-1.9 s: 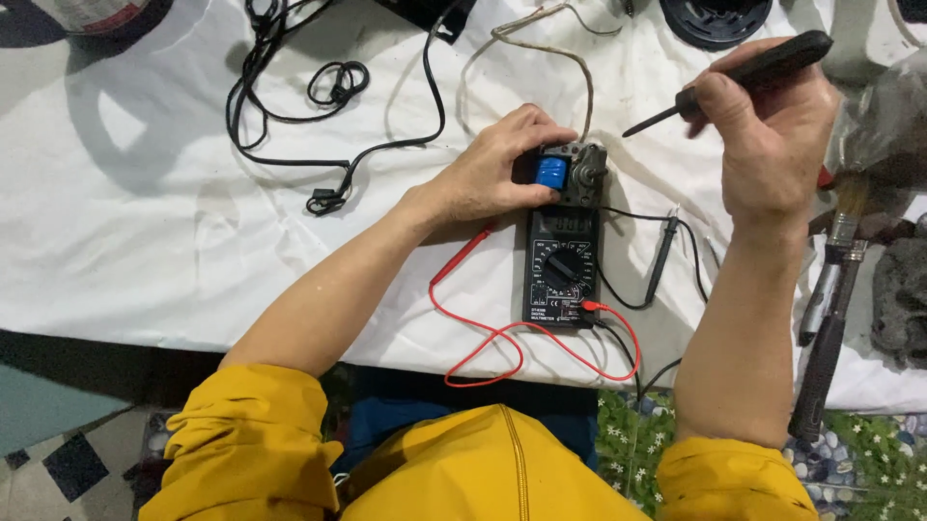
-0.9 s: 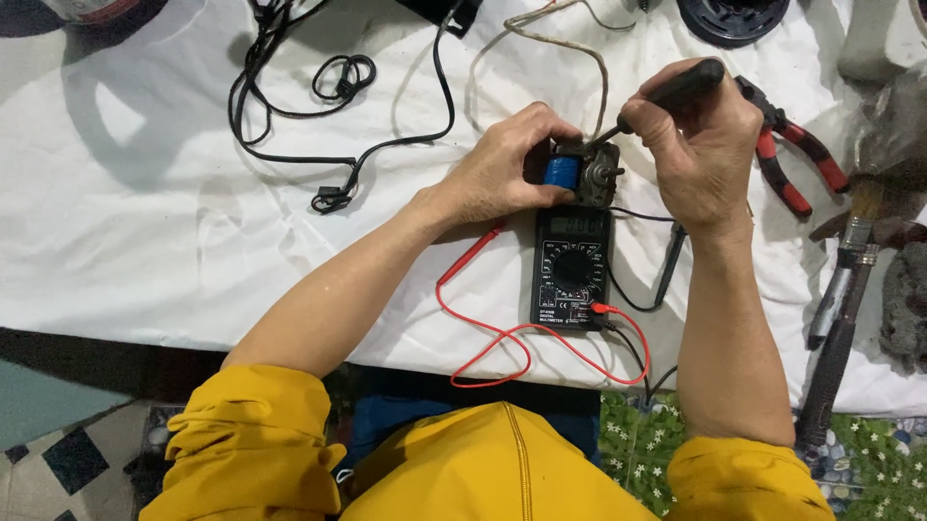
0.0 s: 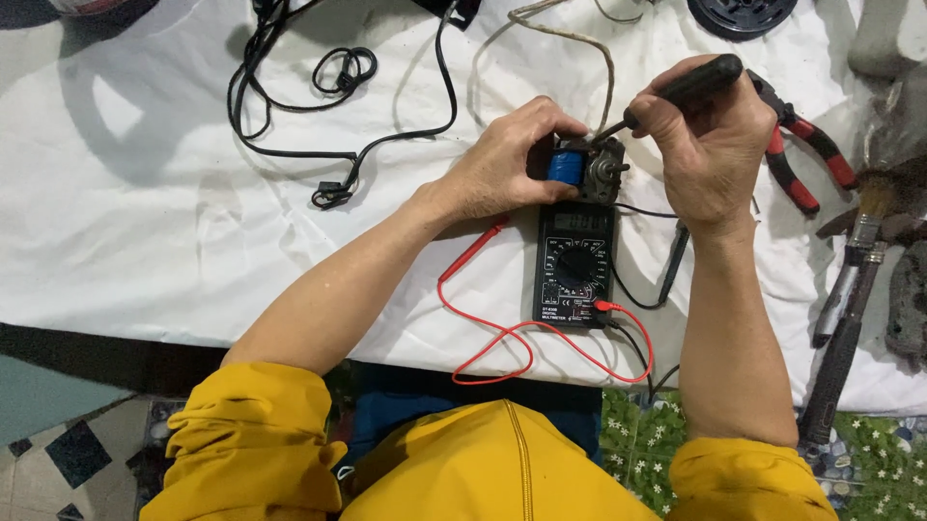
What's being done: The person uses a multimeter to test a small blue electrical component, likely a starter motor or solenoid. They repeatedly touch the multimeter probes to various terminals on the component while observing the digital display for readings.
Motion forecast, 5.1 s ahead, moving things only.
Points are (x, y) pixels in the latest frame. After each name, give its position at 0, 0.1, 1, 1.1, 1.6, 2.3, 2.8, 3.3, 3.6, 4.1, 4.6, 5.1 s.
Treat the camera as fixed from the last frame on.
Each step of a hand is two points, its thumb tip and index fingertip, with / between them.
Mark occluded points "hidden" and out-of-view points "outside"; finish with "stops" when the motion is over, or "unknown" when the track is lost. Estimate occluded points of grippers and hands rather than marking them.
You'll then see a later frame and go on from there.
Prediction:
black-handled screwdriver: (663, 101) (662, 102) (653, 106) (639, 115) (664, 105) (663, 107) (662, 107) (650, 118) (663, 118) stops
right hand: (633, 93)/(660, 90) (631, 98)/(657, 90) (629, 115)/(650, 58) (616, 127)/(621, 105) (642, 99)/(664, 91) (641, 99)/(670, 89) (639, 98)/(669, 90) (622, 135)/(644, 107) (620, 109)/(664, 78) (618, 112)/(664, 108) (623, 115)/(658, 106) (625, 109)/(659, 115)

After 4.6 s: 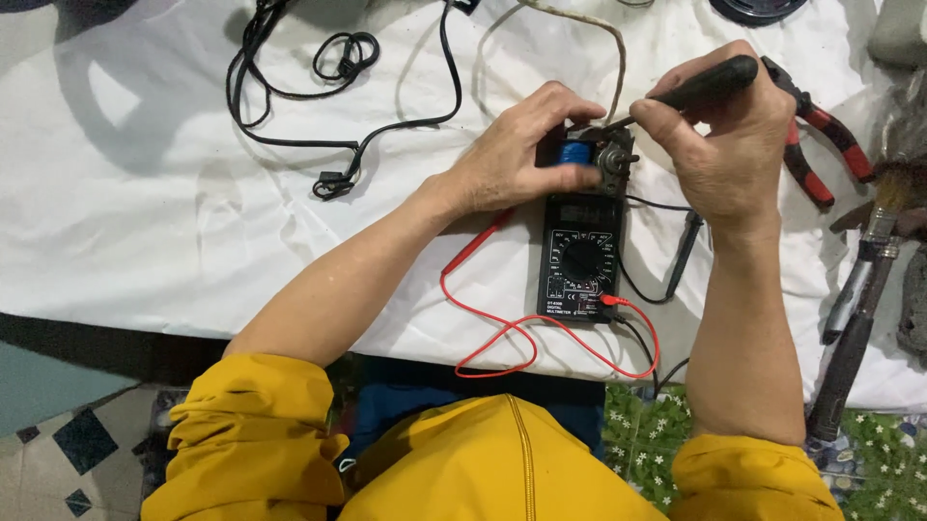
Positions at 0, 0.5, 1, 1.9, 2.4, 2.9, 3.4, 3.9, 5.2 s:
black-handled screwdriver: (678, 98) (681, 101) (678, 102) (664, 82) (668, 84) (618, 100) (658, 101) (658, 102) (643, 100)
left hand: (596, 177)/(603, 118) (594, 172)/(603, 126) (594, 172)/(602, 127) (636, 128)/(626, 117) (594, 198)/(599, 119) (595, 197)/(599, 125) (597, 196)/(607, 129) stops
right hand: (635, 101)/(672, 90) (637, 94)/(672, 100) (632, 96)/(669, 102) (680, 79)/outside (657, 42)/(698, 31) (618, 92)/(618, 70) (666, 85)/(672, 65) (670, 84)/(682, 66) (632, 115)/(643, 50)

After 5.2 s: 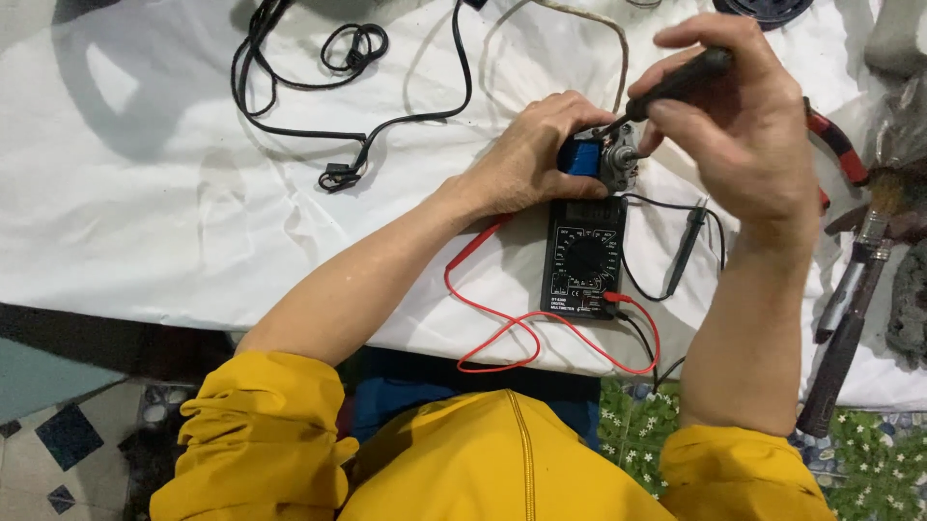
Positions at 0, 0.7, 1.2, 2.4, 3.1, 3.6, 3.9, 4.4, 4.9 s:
left hand: (606, 193)/(621, 124) (606, 194)/(618, 125) (609, 194)/(618, 126) (609, 196)/(620, 129) (613, 196)/(618, 129) (610, 195)/(618, 128) (611, 194)/(597, 131) stops
right hand: (651, 110)/(667, 44) (647, 98)/(693, 69) (666, 103)/(689, 56) (641, 73)/(709, 67) (652, 85)/(702, 63) (645, 97)/(682, 65) (650, 91)/(678, 64) (639, 90)/(676, 70) (646, 85)/(680, 65)

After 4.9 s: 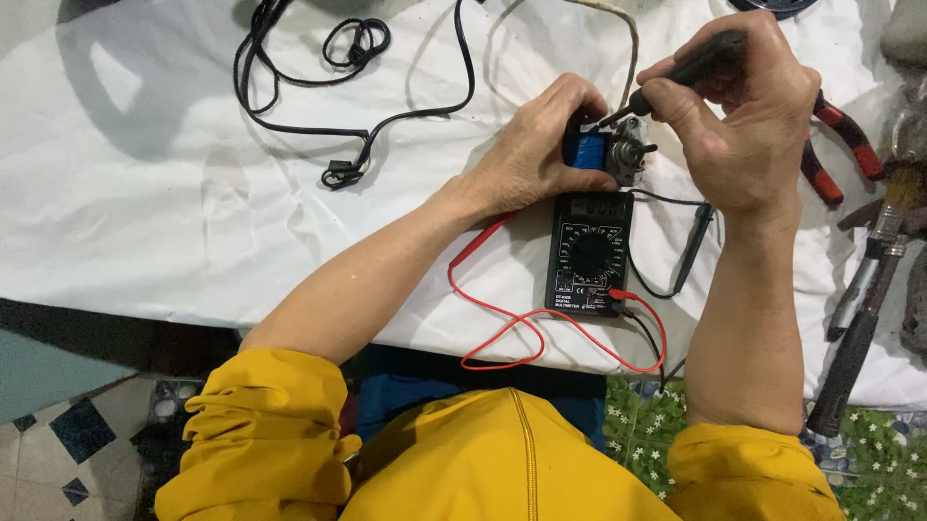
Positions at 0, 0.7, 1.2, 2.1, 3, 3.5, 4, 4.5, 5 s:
black-handled screwdriver: (663, 85) (666, 93) (665, 97) (660, 88) (664, 101) (666, 107) (711, 131) (656, 147) (653, 142)
left hand: (615, 186)/(599, 122) (617, 187)/(599, 124) (615, 188)/(599, 122) (613, 188)/(600, 124) (615, 190)/(602, 125) (617, 190)/(600, 131) (592, 208)/(604, 128) (580, 215)/(609, 129) (580, 212)/(610, 126)
right hand: (650, 74)/(685, 52) (646, 98)/(677, 63) (652, 105)/(671, 71) (630, 95)/(677, 68) (621, 114)/(642, 89) (649, 133)/(663, 62) (678, 105)/(713, 96) (626, 142)/(645, 131) (623, 143)/(642, 132)

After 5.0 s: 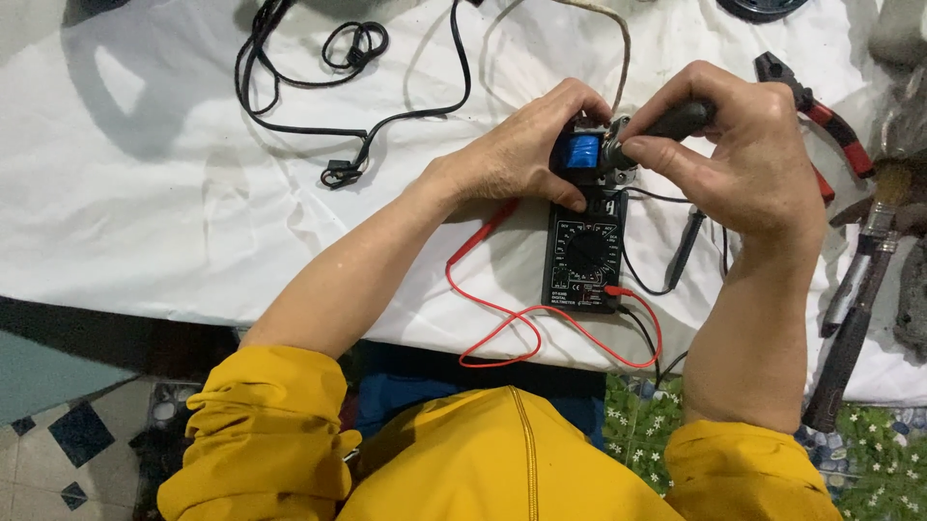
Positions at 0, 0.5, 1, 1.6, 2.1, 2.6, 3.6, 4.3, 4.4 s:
black-handled screwdriver: (649, 139) (664, 119) (656, 125) (660, 139) (685, 116) (673, 158) stops
left hand: (578, 210)/(607, 125) (607, 193)/(615, 115) (625, 174)/(613, 147) (623, 183)/(599, 167) (595, 198)/(611, 130) (584, 189)/(616, 123) (587, 191)/(617, 123) (583, 190)/(617, 123) (579, 185)/(613, 107)
right hand: (620, 140)/(638, 129) (612, 145)/(630, 128) (618, 132)/(645, 132) (637, 133)/(691, 130) (693, 107)/(720, 85) (695, 149)/(712, 126) (649, 165)/(673, 140) (644, 161)/(677, 145) (639, 169)/(661, 132)

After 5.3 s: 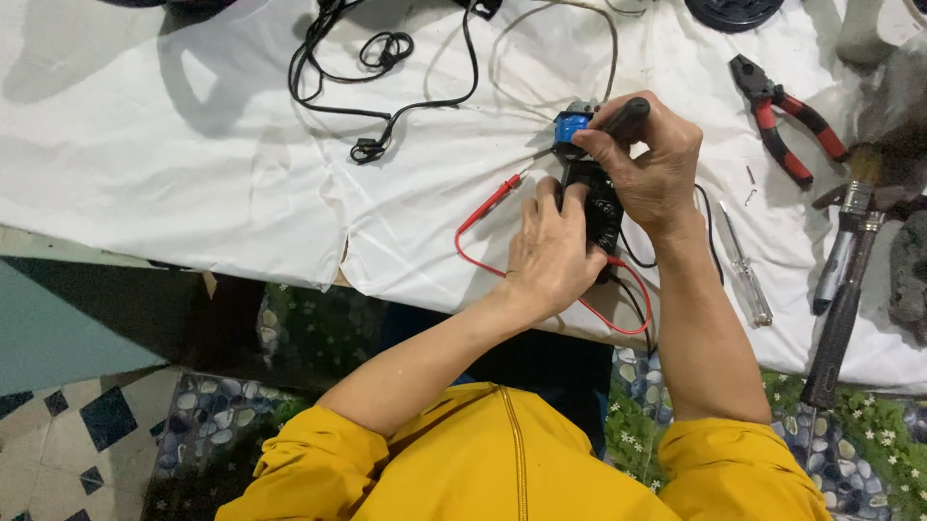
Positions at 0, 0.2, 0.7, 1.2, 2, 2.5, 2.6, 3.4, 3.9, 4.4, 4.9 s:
black-handled screwdriver: (613, 129) (614, 128) (623, 125) (629, 122) (633, 105) (625, 99) (624, 100) (727, 89) (700, 62) stops
black digital multimeter: (594, 214) (598, 213) (576, 251) (559, 264) stops
red test probe with lead: (491, 203) (491, 203) (491, 203) (502, 163) (521, 98) (523, 96) (524, 95) (537, 89) (530, 86) (534, 91) (542, 87)
black test probe with lead: (652, 252) (652, 252) (652, 252) (652, 252) (652, 252) (652, 252) (652, 252) (652, 252) (672, 205) (653, 108) (655, 115)
left hand: (594, 249)/(580, 193) (627, 249)/(586, 186) (597, 282)/(574, 210) (520, 241)/(513, 211) (534, 118)/(543, 105) (530, 117)/(543, 103) (526, 112)/(541, 102) (533, 112)/(550, 98) (534, 109)/(548, 94) (540, 115)/(556, 100) (540, 113)/(555, 102)
right hand: (574, 128)/(598, 127) (576, 128)/(596, 127) (580, 128)/(604, 116) (613, 113)/(617, 112) (609, 109)/(644, 85) (617, 106)/(644, 89) (617, 107)/(643, 90) (763, 85)/(796, 64) (673, 218)/(690, 198) (653, 122)/(646, 107) (652, 127)/(649, 109)

